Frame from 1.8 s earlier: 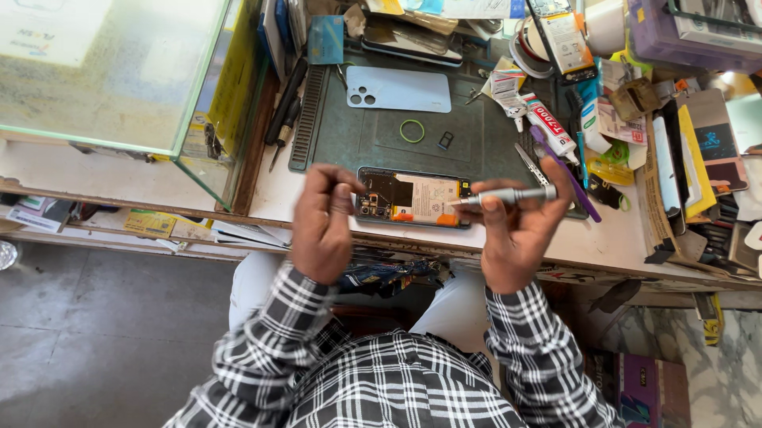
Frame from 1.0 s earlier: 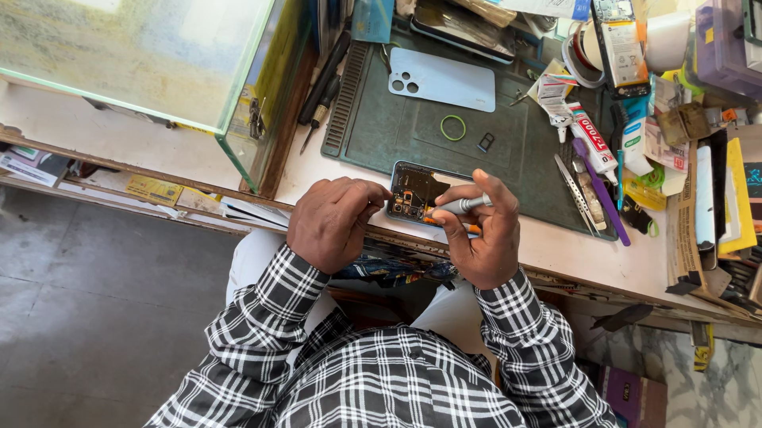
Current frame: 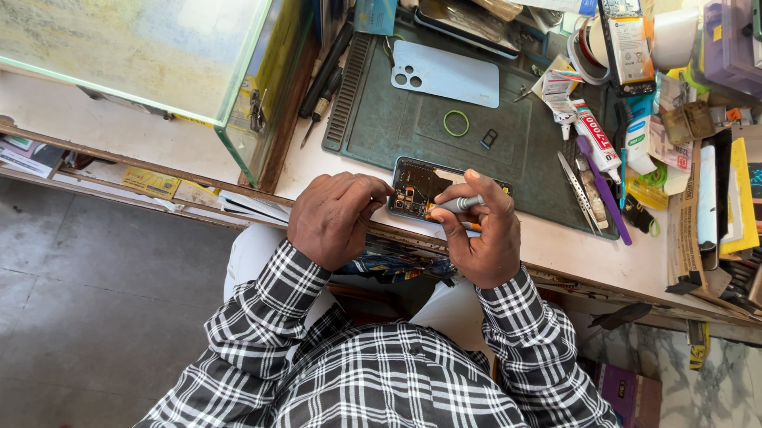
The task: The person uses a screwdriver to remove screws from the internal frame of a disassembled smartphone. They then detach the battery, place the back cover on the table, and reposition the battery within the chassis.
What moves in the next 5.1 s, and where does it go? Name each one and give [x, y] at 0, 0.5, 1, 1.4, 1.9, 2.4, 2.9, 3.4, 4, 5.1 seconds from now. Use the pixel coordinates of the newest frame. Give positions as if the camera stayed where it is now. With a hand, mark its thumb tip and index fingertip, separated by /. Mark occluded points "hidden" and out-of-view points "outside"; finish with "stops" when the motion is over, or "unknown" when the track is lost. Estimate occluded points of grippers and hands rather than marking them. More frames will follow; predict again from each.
light blue smartphone body: [445, 194] [448, 199] [451, 209] [452, 210] [452, 213] [454, 220] [458, 222] [463, 223] [463, 232] [469, 263]
silver precision screwdriver: [455, 206] [447, 215] [438, 230] [444, 231] [447, 235] [451, 239] [454, 243] [456, 243] [484, 250] [470, 314]
left hand: [374, 202]/[380, 195] [374, 208]/[380, 200] [375, 219]/[381, 211] [380, 223]/[384, 216] [382, 226]/[383, 219] [383, 230]/[379, 222] [393, 234]/[386, 225] [395, 235]/[390, 225] [392, 240]/[387, 234] [393, 274]/[410, 291]
right hand: [435, 211]/[471, 168] [429, 227]/[443, 184] [428, 237]/[435, 205] [419, 235]/[444, 205] [422, 246]/[435, 225] [423, 250]/[441, 226] [438, 256]/[459, 225] [434, 256]/[455, 225] [460, 252]/[512, 216] [450, 316]/[513, 290]

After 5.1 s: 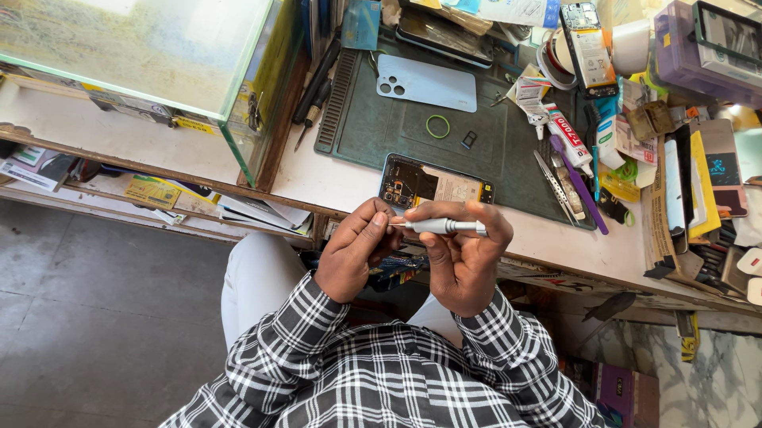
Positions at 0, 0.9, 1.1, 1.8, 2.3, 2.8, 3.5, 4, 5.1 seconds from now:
light blue smartphone body: [436, 189] [436, 189] [436, 185] [420, 175] [421, 177] [419, 178] [417, 178] [420, 179] [430, 196]
silver precision screwdriver: [439, 226] [454, 221] [470, 181] [432, 133] [424, 125] [421, 129] [411, 128] [414, 126] hidden
left hand: [379, 214]/[394, 231] [396, 210]/[412, 224] [398, 208]/[384, 186] [392, 200]/[370, 181] [391, 198]/[367, 185] [388, 199]/[363, 186] [385, 199]/[361, 188] [385, 200]/[360, 188] [387, 217]/[368, 175]
right hand: [425, 235]/[470, 197] [437, 234]/[479, 195] [454, 189]/[499, 151] [422, 144]/[451, 101] [407, 140]/[418, 95] [411, 143]/[426, 97] [406, 146]/[415, 101] [407, 148]/[417, 99] [460, 189]/[466, 152]

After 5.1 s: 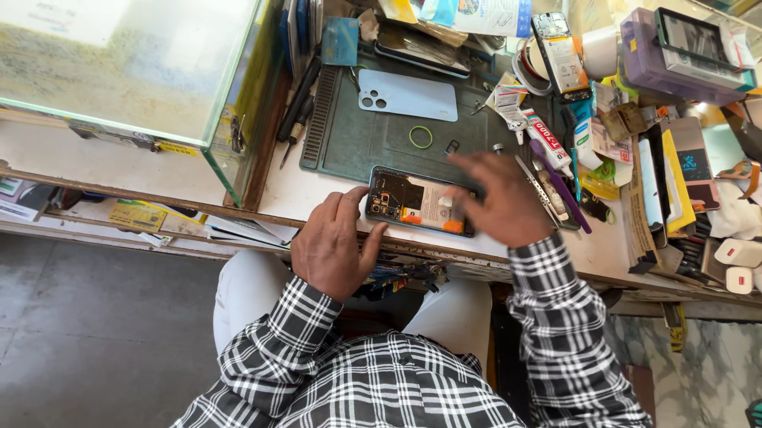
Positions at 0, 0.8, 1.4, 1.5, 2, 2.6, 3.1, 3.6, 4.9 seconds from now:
light blue smartphone body: [421, 202] [442, 259] [383, 254] [378, 252] [367, 248] [386, 242] [392, 242] [383, 237] [376, 239]
small black SIM tray: [452, 147] [452, 147] [452, 147] [459, 155] [469, 157] [450, 261] [440, 270] [435, 270] hidden
left hand: [383, 224]/[363, 186] [369, 236]/[381, 227] [385, 278]/[382, 246] [383, 276]/[378, 240] [372, 270]/[367, 232] [392, 259]/[388, 225] [402, 262]/[393, 229] [395, 259]/[386, 230] [384, 258]/[376, 227]
right hand: [449, 194]/[453, 159] [464, 258]/[477, 248] [461, 174]/[473, 153] [452, 170]/[471, 156] [473, 169]/[475, 148] [466, 263]/[461, 251] [461, 279]/[458, 261] [454, 278]/[453, 262] [422, 319]/[420, 281]

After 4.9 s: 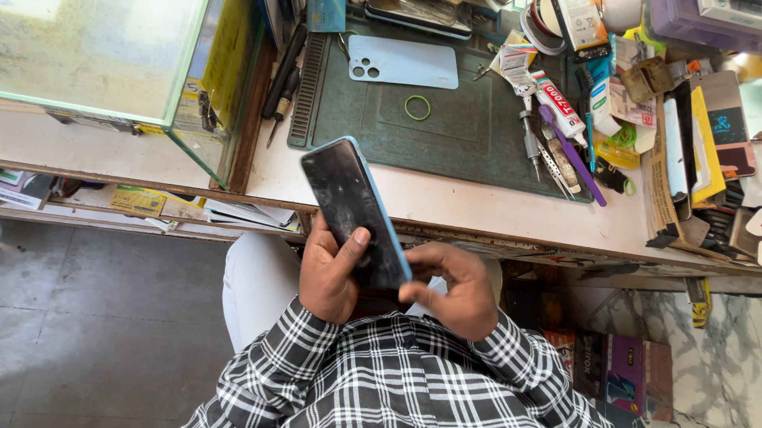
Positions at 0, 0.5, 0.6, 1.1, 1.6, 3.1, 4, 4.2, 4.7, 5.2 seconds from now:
light blue smartphone body: [356, 214] [360, 230] [358, 228] [409, 245] [394, 297] [320, 258] [359, 233] [365, 240] [348, 247] [343, 248]
light blue phone back cover: [404, 62] [404, 62] [404, 62] [404, 62] [404, 62] [418, 12] [365, 234] [370, 239] [354, 245] [349, 246]
left hand: [363, 232]/[357, 202] [365, 236]/[371, 211] [365, 234]/[368, 213] [405, 265]/[404, 223] [347, 246]/[393, 269] [264, 240]/[335, 219] [319, 231]/[376, 218] [324, 237]/[379, 231] [299, 229]/[359, 204] [344, 245]/[366, 213]
right hand: [402, 294]/[402, 255] [397, 290]/[388, 255] [397, 290]/[387, 258] [400, 282]/[401, 246] [434, 257]/[425, 244] [397, 56]/outside [349, 267]/[359, 208] [349, 269]/[361, 211] [363, 337]/[350, 248] [373, 335]/[355, 262]

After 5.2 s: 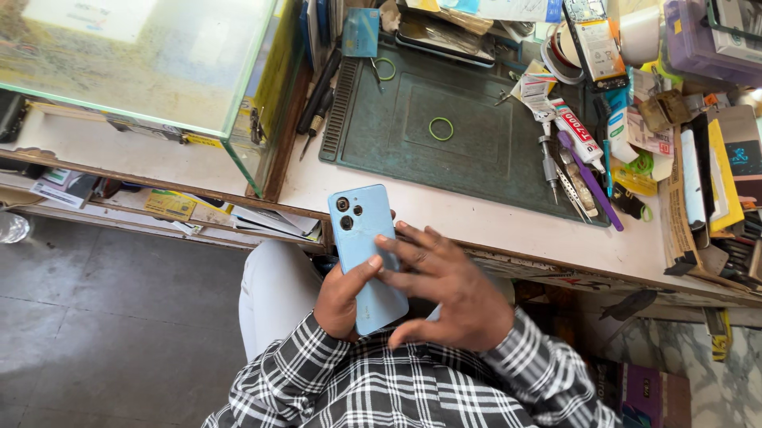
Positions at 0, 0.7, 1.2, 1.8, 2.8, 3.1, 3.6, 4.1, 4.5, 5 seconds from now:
light blue smartphone body: [369, 260] [377, 280] [389, 286] [373, 251] [423, 292] [421, 278] [394, 266] [380, 262] stops
light blue phone back cover: [369, 259] [377, 281] [389, 286] [384, 250] hidden hidden [401, 267] [381, 262] stops
green rubber band: [441, 128] [420, 177] [414, 214] [404, 273] [423, 280] [418, 279] [397, 266] [383, 252] [382, 254] [381, 244]
left hand: [371, 257]/[391, 229] [389, 293]/[415, 278] [389, 296]/[427, 278] [386, 279]/[390, 243] [392, 320]/[416, 266] [392, 307]/[404, 257] [399, 288]/[411, 242] [361, 248]/[403, 249] [351, 244]/[405, 252] [351, 243]/[402, 252]
right hand: [395, 343]/[382, 274] [433, 179]/[437, 180] [430, 234]/[426, 242] [419, 328]/[420, 302] [510, 303]/[448, 235] [445, 358]/[424, 287] [424, 292]/[433, 255] [410, 293]/[414, 260] [401, 303]/[412, 250] [398, 308]/[412, 240]

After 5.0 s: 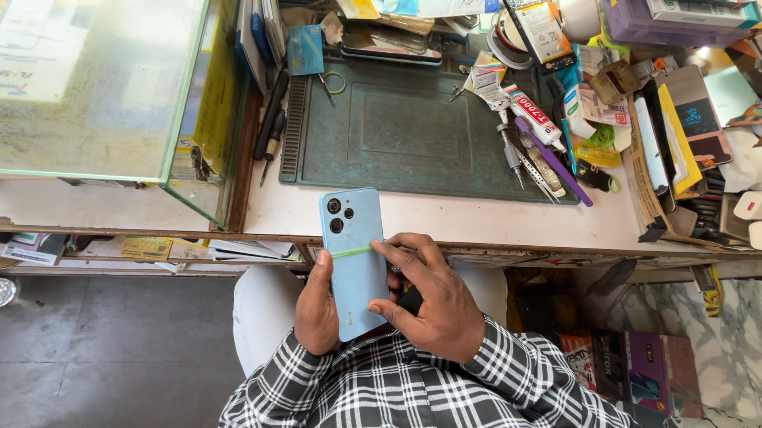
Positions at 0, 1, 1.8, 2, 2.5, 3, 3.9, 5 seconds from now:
light blue smartphone body: [356, 264] [390, 232] [380, 97] [380, 84] [377, 78] stops
light blue phone back cover: [356, 264] [397, 231] [380, 95] [380, 82] [377, 77] stops
green rubber band: [352, 251] [396, 226] [380, 98] [376, 84] [370, 76] [366, 71] stops
black phone with exposed battery: [539, 31] [539, 31] [539, 31] [539, 31] [539, 31] [517, 3] [431, 129] [397, 155]
left hand: [319, 255]/[374, 256] [374, 231]/[383, 190] [357, 193]/[340, 166] [357, 191]/[341, 162] [356, 192]/[340, 166] [347, 182]/[332, 156] [352, 190]/[334, 155] [336, 182]/[319, 162]
right hand: [371, 312]/[376, 243] [382, 290]/[409, 206] [385, 128]/[363, 72] [381, 112]/[356, 61] [374, 102]/[382, 83] [469, 35]/outside [440, 176]/[454, 102] [415, 188]/[413, 144]

